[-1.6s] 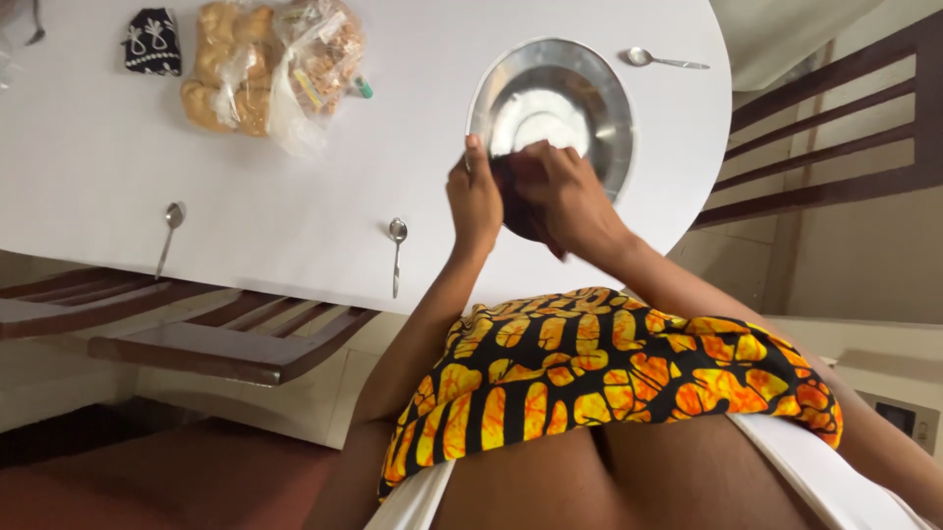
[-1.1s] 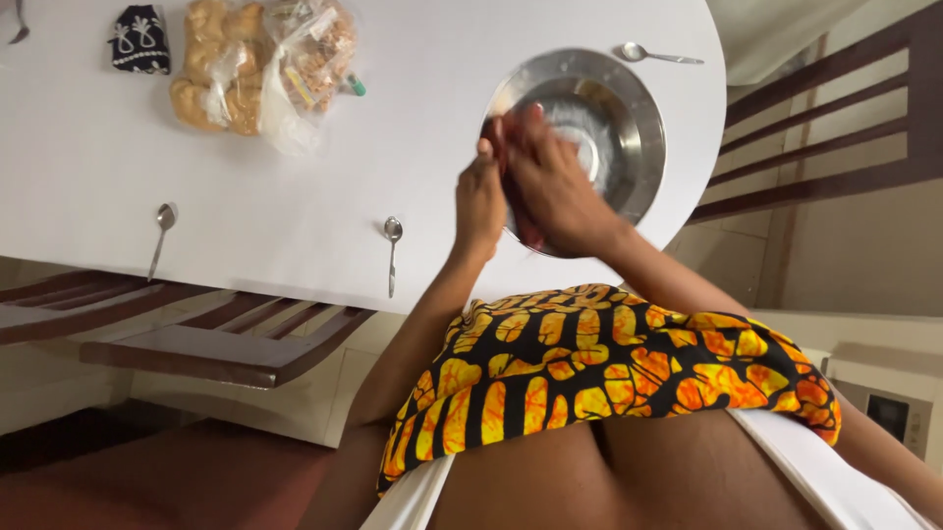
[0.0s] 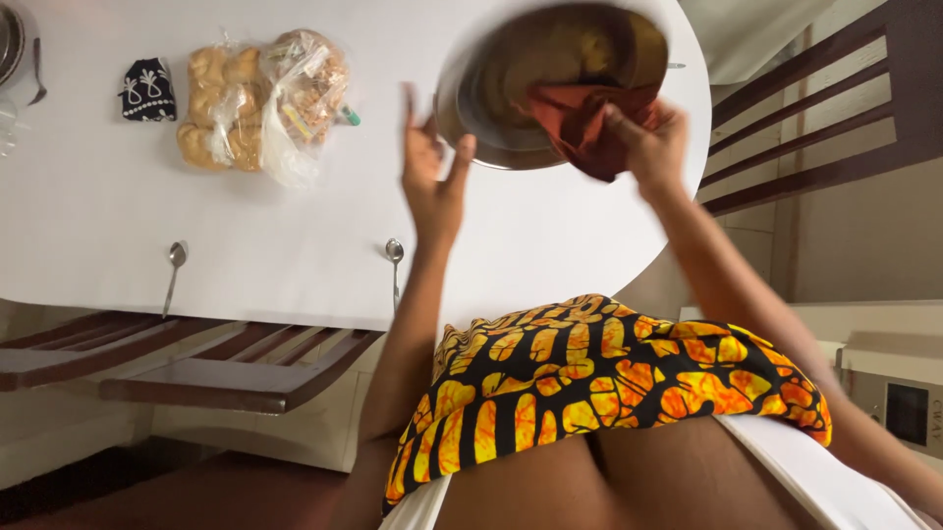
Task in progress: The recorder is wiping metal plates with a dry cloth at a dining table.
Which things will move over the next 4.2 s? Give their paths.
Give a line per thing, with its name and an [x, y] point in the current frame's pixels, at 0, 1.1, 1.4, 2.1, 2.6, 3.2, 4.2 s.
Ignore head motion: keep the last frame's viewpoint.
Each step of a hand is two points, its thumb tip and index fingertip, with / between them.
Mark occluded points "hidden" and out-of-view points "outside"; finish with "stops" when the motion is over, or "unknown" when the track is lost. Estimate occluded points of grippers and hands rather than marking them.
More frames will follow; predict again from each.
steel plate: [548, 82] [577, 105] [621, 100] [609, 216] [565, 185] [590, 182] [499, 268]
rust-red cloth: [586, 124] [576, 203] [614, 192] [663, 210] [569, 295] [759, 234] [630, 194]
left hand: [471, 139]/[424, 99] [517, 137]/[514, 124] [541, 152]/[526, 138] [558, 213]/[558, 216] [521, 215]/[510, 197] [549, 197]/[539, 185] [469, 334]/[450, 323]
right hand: [608, 107]/[606, 104] [590, 193]/[564, 203] [628, 184]/[617, 204] [680, 202]/[674, 207] [577, 284]/[576, 293] [778, 230]/[774, 230] [616, 229]/[609, 199]

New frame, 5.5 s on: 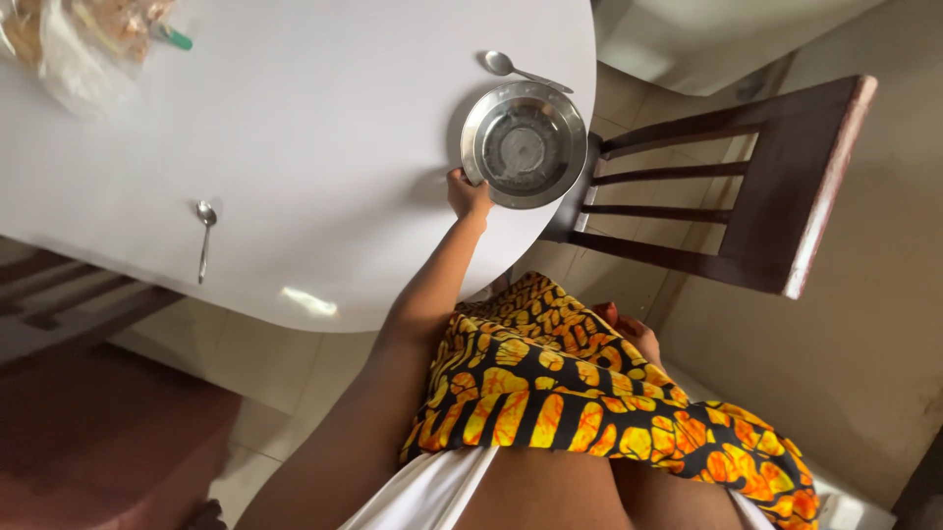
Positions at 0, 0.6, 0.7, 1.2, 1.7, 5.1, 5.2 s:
steel plate: [523, 146] [530, 194] [530, 194] [530, 194] [530, 194] hidden hidden
steel plate: hidden hidden hidden hidden hidden [30, 30] [10, 7]
rust-red cloth: [607, 314] [558, 239] [515, 221] [258, 258] [174, 201] hidden [184, 140]
left hand: [486, 180]/[468, 171] [398, 226]/[390, 213] [346, 242]/[341, 229] [135, 367]/[131, 350] outside [19, 35]/[26, 41] outside
right hand: [615, 328]/[620, 317] [575, 226]/[569, 216] [531, 211]/[522, 202] [263, 237]/[240, 228] [171, 174]/[138, 161] unknown

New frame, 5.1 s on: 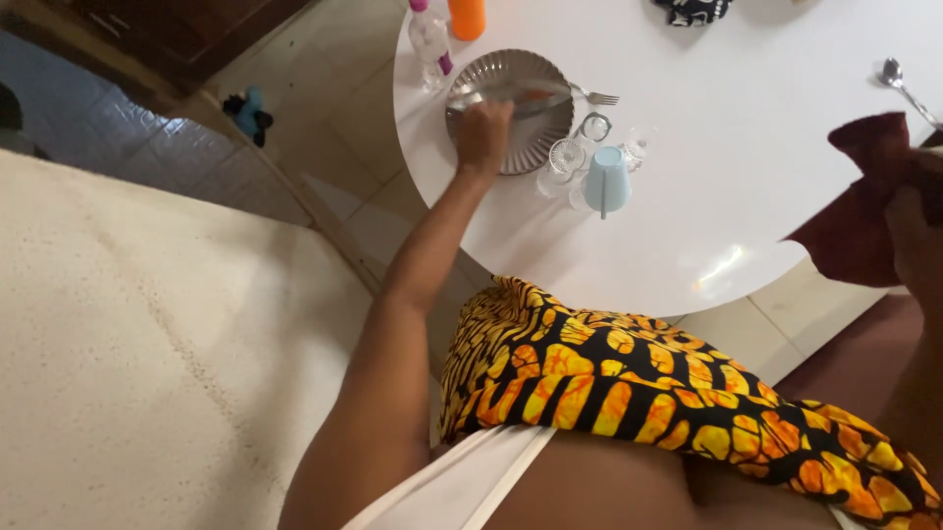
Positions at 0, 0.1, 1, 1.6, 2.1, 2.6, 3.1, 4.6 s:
steel plate: [513, 99] [533, 81] [860, 334] [880, 225] [941, 267] [879, 230] outside outside
rust-red cloth: hidden [872, 206] [917, 463] outside outside outside outside outside
left hand: [505, 110]/[507, 113] [506, 78]/[511, 75] [790, 263]/[765, 228] [838, 228]/[833, 222] [886, 269]/[874, 250] [840, 252]/[821, 223] [911, 208]/[871, 155] outside/[916, 202]

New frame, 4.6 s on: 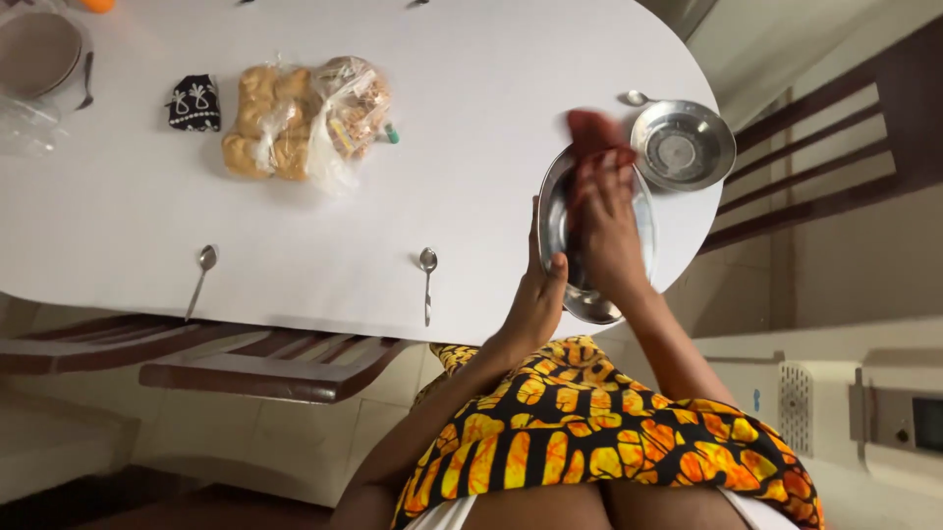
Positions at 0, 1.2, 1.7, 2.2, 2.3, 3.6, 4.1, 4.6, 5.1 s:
steel plate: [586, 233] [572, 165] [599, 185] [630, 204] [640, 199] [560, 165] [594, 181] [593, 167] [559, 173]
rust-red cloth: [595, 155] [602, 246] [561, 192] [638, 119] [593, 173] [602, 211] [561, 249] [564, 233] [590, 172]
left hand: [558, 258]/[538, 204] [557, 199]/[509, 171] [575, 255]/[532, 200] [583, 227]/[564, 188] [585, 229]/[571, 183] [532, 227]/[520, 201] [482, 223]/[525, 205] [530, 222]/[526, 193] [541, 220]/[524, 188]
right hand: [587, 229]/[577, 191] [599, 243]/[574, 224] [582, 191]/[575, 185] [626, 137]/[625, 119] [616, 185]/[607, 168] [609, 231]/[595, 218] [576, 258]/[566, 252] [559, 218]/[547, 208] [589, 186]/[581, 175]

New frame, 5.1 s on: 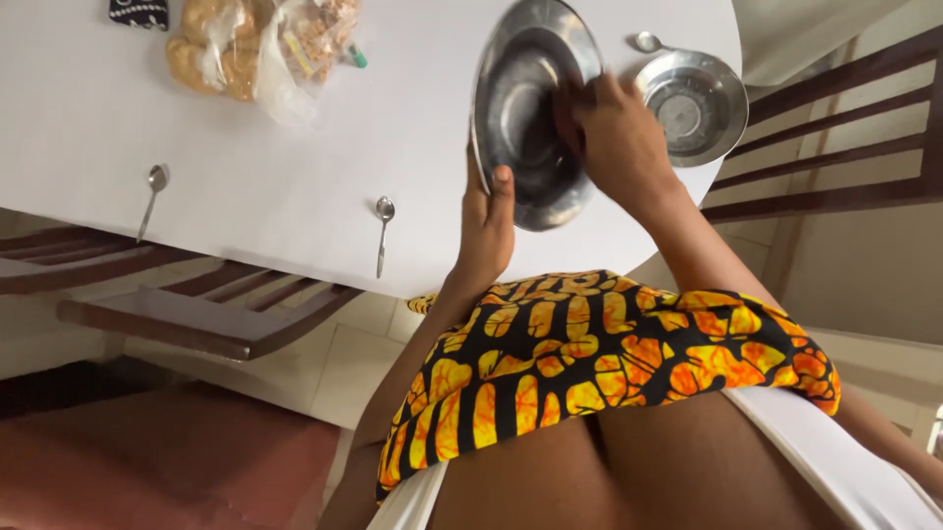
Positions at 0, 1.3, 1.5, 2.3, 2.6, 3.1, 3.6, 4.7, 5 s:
steel plate: [533, 115] [530, 109] [537, 119] [530, 115] [567, 134] [571, 136] [602, 178] [554, 109] [589, 156]
rust-red cloth: [570, 118] [523, 189] [549, 172] [576, 160] [564, 157] [537, 132] [549, 150] [538, 203] [551, 134]
left hand: [505, 166]/[497, 128] [430, 162]/[464, 146] [438, 157]/[465, 138] [446, 165]/[467, 147] [503, 164]/[521, 181] [506, 167]/[507, 131] [524, 180]/[538, 136] [497, 165]/[513, 161] [526, 165]/[533, 138]
right hand: [567, 134]/[560, 121] [549, 216]/[523, 211] [581, 195]/[547, 188] [599, 155]/[569, 138] [586, 144]/[592, 125] [562, 172]/[551, 143] [564, 157]/[551, 140] [559, 201]/[544, 180] [569, 152]/[556, 134]

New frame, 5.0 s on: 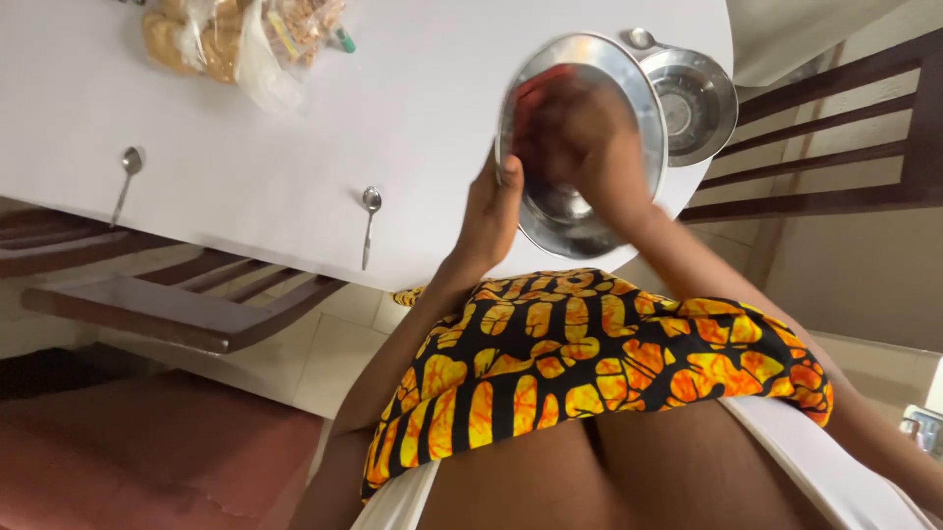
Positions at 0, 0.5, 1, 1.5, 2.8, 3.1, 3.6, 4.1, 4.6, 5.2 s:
steel plate: [581, 147] [499, 101] [512, 95] [514, 90] [558, 91] [533, 129] [496, 117] [482, 70] [498, 77] [543, 125]
rust-red cloth: [542, 124] [543, 106] [506, 170] [493, 157] [527, 134] [550, 104] [514, 178] [554, 166] [513, 183] [592, 28]
left hand: [516, 156]/[523, 127] [461, 145]/[461, 110] [470, 154]/[456, 113] [461, 145]/[460, 113] [488, 166]/[497, 170] [498, 165]/[493, 196] [435, 128]/[457, 159] [375, 121]/[407, 113] [397, 102]/[425, 110] [484, 146]/[485, 185]
right hand: [561, 143]/[547, 124] [559, 135]/[528, 105] [529, 196]/[499, 159] [501, 215]/[481, 177] [534, 163]/[539, 166] [585, 111]/[596, 115] [531, 217]/[506, 195] [578, 189]/[558, 163] [516, 199]/[489, 207] [591, 76]/[595, 22]

